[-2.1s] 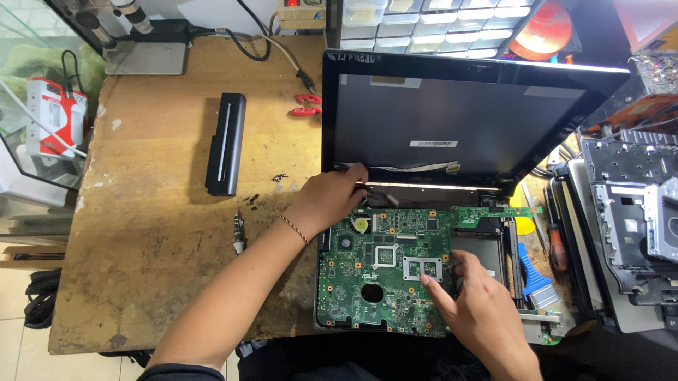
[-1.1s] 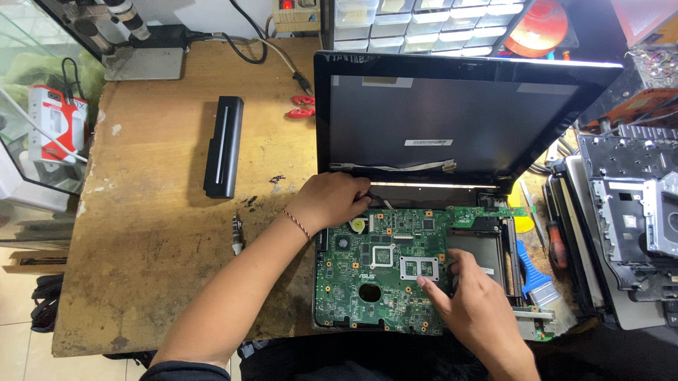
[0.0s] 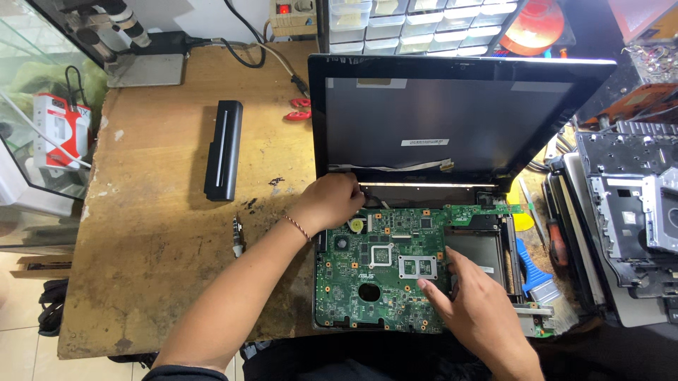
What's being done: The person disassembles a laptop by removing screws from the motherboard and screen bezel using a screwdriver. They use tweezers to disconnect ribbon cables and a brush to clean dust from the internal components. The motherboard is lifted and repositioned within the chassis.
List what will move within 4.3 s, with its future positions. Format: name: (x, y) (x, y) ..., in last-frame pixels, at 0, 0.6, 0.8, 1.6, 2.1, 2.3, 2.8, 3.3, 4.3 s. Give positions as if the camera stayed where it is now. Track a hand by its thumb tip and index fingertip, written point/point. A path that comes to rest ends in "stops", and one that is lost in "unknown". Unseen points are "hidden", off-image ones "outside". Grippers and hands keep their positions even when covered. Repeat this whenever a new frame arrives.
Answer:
left hand: (360, 194)/(349, 205) (360, 198)/(350, 205) (360, 197)/(349, 204) (351, 210)/(357, 204) (342, 225)/(345, 213) (340, 225)/(344, 217) (340, 224)/(345, 212) (318, 255)/(305, 227) (316, 260)/(317, 237)
right hand: (421, 287)/(447, 252) (420, 289)/(446, 253) (418, 285)/(445, 250) (414, 284)/(441, 258) (385, 262)/(403, 219) (358, 255)/(368, 218) (361, 254)/(368, 220) (421, 280)/(448, 249) (415, 274)/(447, 237)

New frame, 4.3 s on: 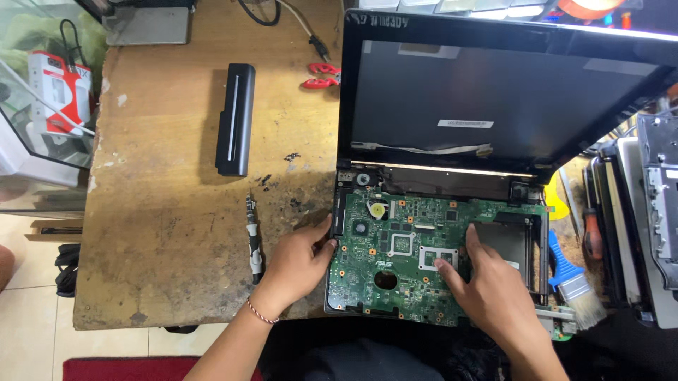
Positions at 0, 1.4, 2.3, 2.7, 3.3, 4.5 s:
black display cable with connector: (388, 185) (388, 185) (397, 165) (391, 186) (391, 186) (391, 181)
left hand: (332, 243)/(334, 217) (373, 230)/(372, 193) (381, 170)/(379, 171) (350, 204)/(348, 199) (350, 209)/(351, 198) (374, 223)/(371, 201)
right hand: (438, 262)/(473, 223) (434, 256)/(477, 219) (426, 258)/(467, 224) (426, 255)/(464, 223) (395, 247)/(403, 209) (391, 198)/(383, 189)

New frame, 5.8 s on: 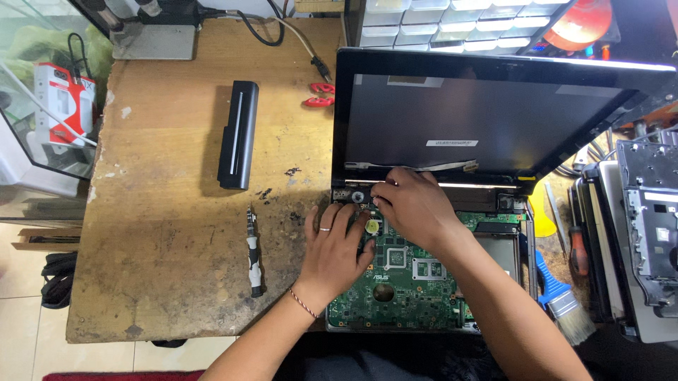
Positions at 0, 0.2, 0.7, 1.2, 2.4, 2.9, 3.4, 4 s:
black display cable with connector: (378, 199) (378, 199) (381, 200) (381, 195) (390, 207) (390, 209) (388, 195) (387, 199)
left hand: (371, 241)/(365, 214) (369, 239)/(368, 214) (367, 241)/(373, 212) (367, 242)/(370, 212) (364, 203)/(365, 189) (359, 201)/(361, 194) (363, 202)/(364, 191) (363, 205)/(373, 202)
right hand: (376, 202)/(375, 195) (379, 198)/(373, 195) (394, 199)/(380, 193) (389, 213)/(376, 199) (382, 211)/(377, 201) (382, 209)/(383, 200) (398, 196)/(395, 194) (388, 209)/(386, 207)

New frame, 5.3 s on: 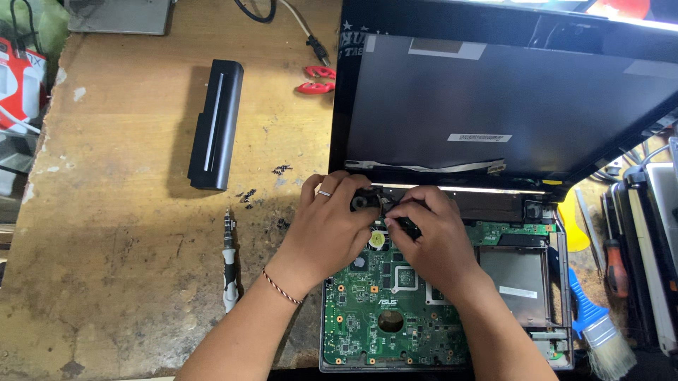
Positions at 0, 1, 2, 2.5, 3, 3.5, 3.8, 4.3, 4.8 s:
open black laptop: (468, 192) (468, 192) (468, 192) (468, 192) (468, 192) (468, 192) (468, 192) (468, 192) (453, 194)
black display cable with connector: (396, 215) (403, 212) (399, 199) (401, 214) stops
left hand: (365, 216)/(374, 216) (367, 226)/(376, 222) (365, 217)/(367, 190) (363, 226)/(362, 196) (370, 217)/(367, 193) (354, 215)/(365, 193) (343, 215)/(363, 197) (350, 232)/(364, 203) (391, 322)/(393, 263)
right hand: (392, 221)/(392, 215) (397, 216)/(395, 206) (393, 211)/(399, 187) (427, 222)/(420, 203) (391, 262)/(394, 225) (382, 269)/(391, 229) (343, 330)/(347, 278) (388, 331)/(387, 281) (564, 321)/(580, 308)

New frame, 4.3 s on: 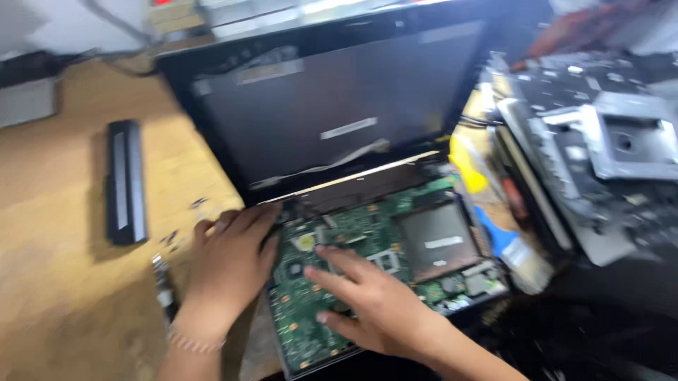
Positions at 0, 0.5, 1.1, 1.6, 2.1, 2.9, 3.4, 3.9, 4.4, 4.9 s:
open black laptop: (358, 178) (358, 176) (334, 179) (390, 156) (360, 168) stops
black and white precision screwdriver: (165, 296) (165, 296) (165, 296) (165, 296) (163, 295) (430, 226) (439, 234) (380, 274) (380, 273) (348, 220)
tiny screw: hidden hidden hidden hidden hidden hidden (231, 276) (301, 290) (309, 286) hidden
left hand: (273, 239)/(279, 209) (340, 306)/(326, 254) (325, 301)/(316, 258) (327, 291)/(323, 264) (180, 298)/(182, 295) (201, 279)/(199, 261) (229, 278)/(231, 270) (296, 291)/(296, 289) (303, 290)/(302, 288) (258, 230)/(253, 210)
right hand: (322, 313)/(307, 270) (478, 254)/(487, 238) (469, 247)/(483, 229) (492, 232)/(500, 217) (382, 257)/(384, 241) (447, 239)/(464, 229) (456, 246)/(471, 224) (392, 280)/(416, 265) (391, 277)/(415, 264) (350, 237)/(363, 206)

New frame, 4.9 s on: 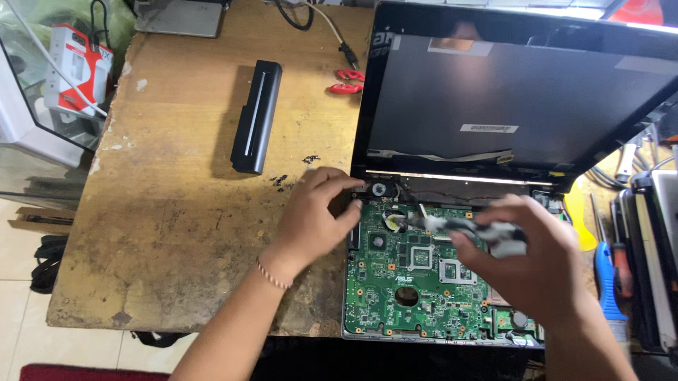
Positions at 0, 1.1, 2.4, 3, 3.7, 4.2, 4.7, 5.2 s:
black and white precision screwdriver: (466, 228) (415, 193) (409, 180) (408, 173) (407, 173) (405, 176) (407, 172) (402, 171)
left hand: (361, 203)/(362, 184) (376, 225)/(376, 205) (407, 189)/(384, 173) (392, 185)/(374, 174) (400, 190)/(375, 182) (405, 195)/(379, 174) (397, 189)/(377, 182) (408, 185)/(381, 176)
right hand: (456, 243)/(480, 220) (414, 204)/(417, 190) (402, 184)/(421, 172) (401, 181)/(416, 152) (401, 181)/(417, 154) (406, 188)/(417, 163) (407, 178)/(416, 151) (400, 182)/(412, 158)

